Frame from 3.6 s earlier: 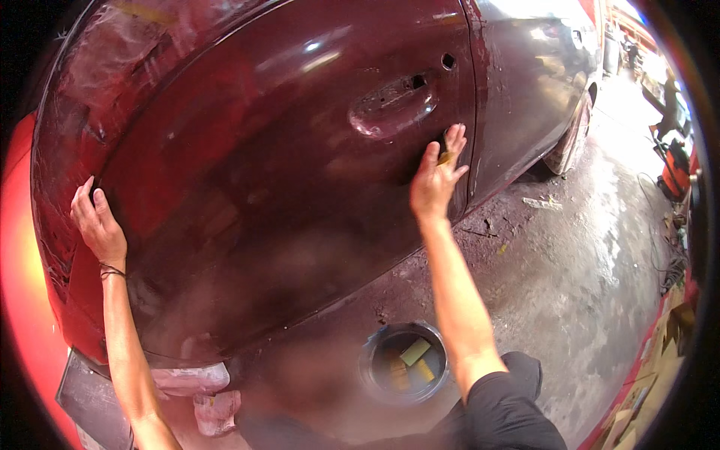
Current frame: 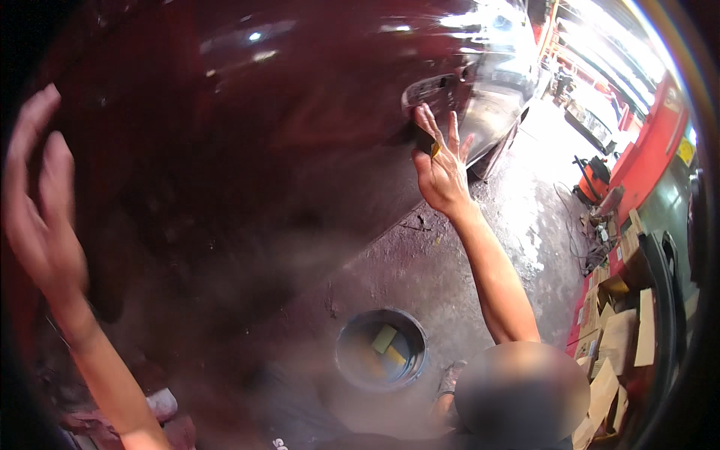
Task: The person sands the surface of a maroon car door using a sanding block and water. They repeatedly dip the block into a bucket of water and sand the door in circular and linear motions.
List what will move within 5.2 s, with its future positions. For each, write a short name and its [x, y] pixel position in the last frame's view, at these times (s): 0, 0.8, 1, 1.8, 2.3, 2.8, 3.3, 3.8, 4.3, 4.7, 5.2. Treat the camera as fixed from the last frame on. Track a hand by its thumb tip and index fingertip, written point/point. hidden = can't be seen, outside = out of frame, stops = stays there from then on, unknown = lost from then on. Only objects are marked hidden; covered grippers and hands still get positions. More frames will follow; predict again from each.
grey sandpaper pad with yellow backing: [433, 147] [427, 143] [440, 123] [430, 132] [420, 116] [417, 136] [424, 123] [381, 360] [386, 313] [376, 337] [367, 354]
right hand: [420, 143]/[422, 103] [416, 154]/[430, 113] [426, 137]/[440, 101] [411, 142]/[423, 109] [406, 138]/[400, 123] [397, 143]/[395, 141] [422, 140]/[408, 140] [372, 368]/[373, 359] [392, 332]/[389, 314] [391, 354]/[376, 330] [387, 365]/[369, 347]

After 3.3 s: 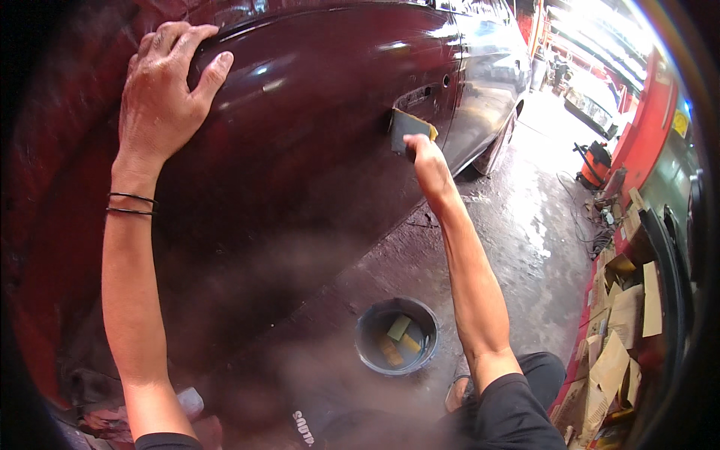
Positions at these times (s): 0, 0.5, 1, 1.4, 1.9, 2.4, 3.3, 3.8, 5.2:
grey sandpaper pad with yellow backing: [411, 130] [395, 349] [394, 295] [387, 318] [380, 335] [386, 310] [417, 106] [409, 111] [384, 126]
left hand: [221, 52]/[212, 24] [229, 47]/[211, 31] [341, 276]/[345, 267] [373, 313]/[385, 306] [381, 330]/[376, 329] [368, 307]/[371, 297] [417, 120]/[425, 101] [417, 122]/[423, 104] [379, 134]/[392, 123]
right hand: [409, 145]/[399, 145] [387, 357]/[388, 349] [400, 311]/[397, 297] [401, 334]/[386, 311] [398, 345]/[381, 327] [421, 324]/[401, 303] [416, 303]/[400, 290] [420, 305]/[404, 294] [410, 297]/[395, 285]

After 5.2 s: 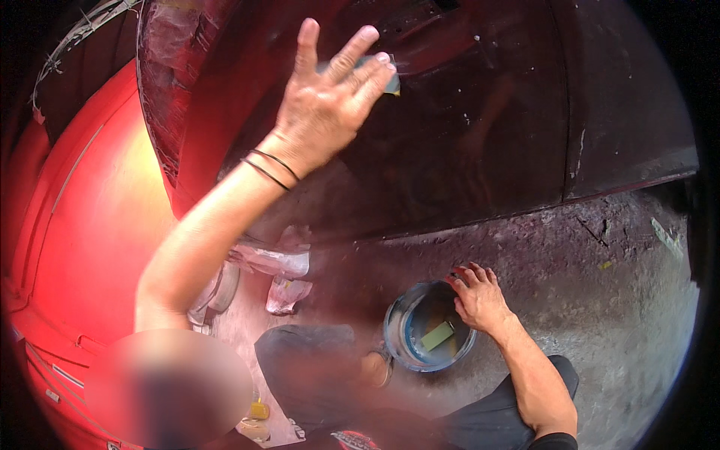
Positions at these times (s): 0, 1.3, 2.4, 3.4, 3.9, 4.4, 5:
grey sandpaper pad with yellow backing: [362, 78] [312, 95] [480, 53] outside outside outside [510, 32]
left hand: [354, 91]/[386, 67] [307, 109]/[328, 70] [485, 70]/[525, 54] outside outside [492, 21]/[533, 3] [504, 46]/[548, 38]
right hand: [460, 300]/[451, 276] [475, 304]/[468, 280] [467, 308]/[463, 280] [480, 304]/[477, 279] [483, 304]/[479, 274] [479, 305]/[476, 275] [486, 308]/[486, 280]

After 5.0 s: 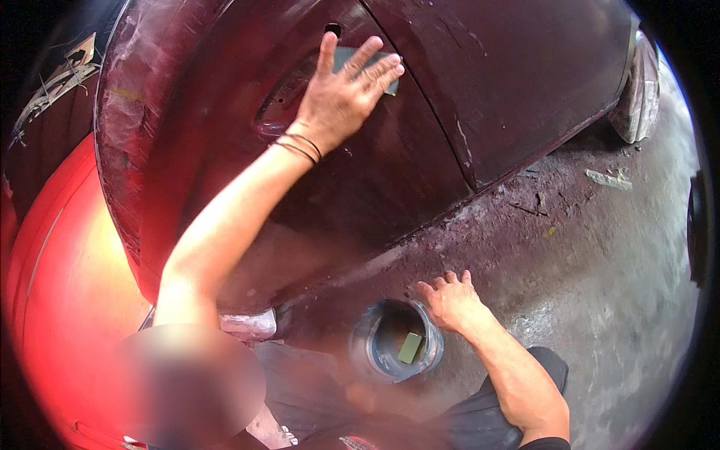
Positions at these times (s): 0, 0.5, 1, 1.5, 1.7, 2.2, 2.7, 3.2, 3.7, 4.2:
grey sandpaper pad with yellow backing: [366, 70] [323, 24] [288, 31] [323, 6] [316, 37] [324, 16] [311, 12] [365, 88] [350, 68] [301, 22]
left hand: [364, 83]/[397, 61] [324, 41]/[351, 10] [280, 49]/[317, 17] [323, 26]/outside [315, 51]/[353, 21] [334, 41]/[360, 12] [332, 37]/[356, 4] [371, 101]/[399, 80] [352, 81]/[380, 56] [299, 43]/[334, 14]

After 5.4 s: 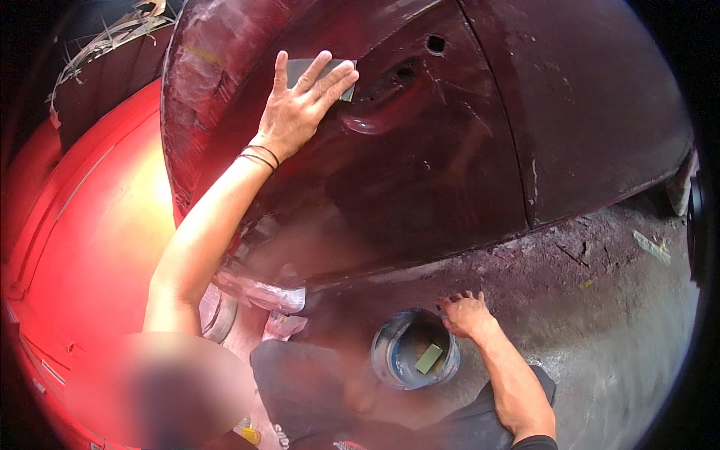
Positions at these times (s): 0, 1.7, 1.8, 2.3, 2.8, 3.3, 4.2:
grey sandpaper pad with yellow backing: [321, 79] [426, 321] [429, 322] [412, 316] [422, 318] [414, 309] [428, 322]
left hand: [323, 90]/[365, 66] [428, 320]/[426, 319] [430, 323]/[428, 321] [416, 317]/[413, 319] [423, 324]/[418, 323] [415, 314]/[412, 315] [431, 322]/[427, 323]
right hand: [446, 323]/[444, 305] [438, 369]/[447, 366] [439, 374]/[449, 371] [431, 365]/[441, 363] [438, 359]/[445, 359] [425, 354]/[430, 346] [321, 128]/[317, 91]

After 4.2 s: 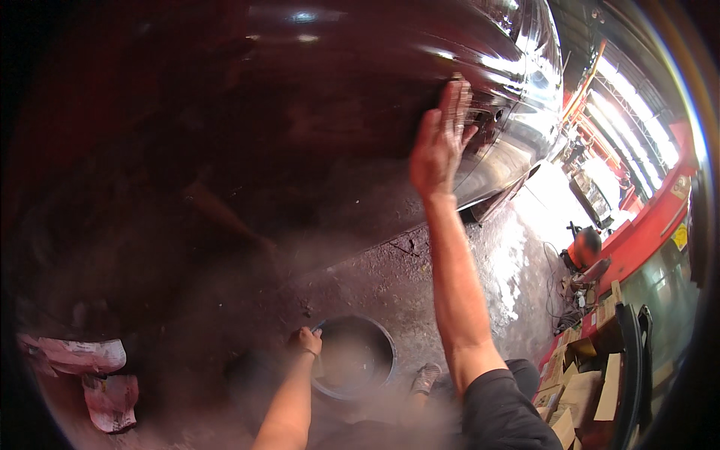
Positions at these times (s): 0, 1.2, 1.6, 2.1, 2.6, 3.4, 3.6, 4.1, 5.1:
yellow sanding sponge block: [456, 99] hidden [438, 164] [443, 115] [432, 138] [335, 144] [443, 164] [406, 115] [399, 165]
right hand: [425, 108]/[452, 81] [341, 378]/[338, 370] [439, 173]/[446, 149] [425, 116]/[446, 97] [410, 151]/[437, 128] [303, 183]/[330, 138] [425, 167]/[446, 151] [357, 134]/[396, 97] [363, 181]/[399, 157]

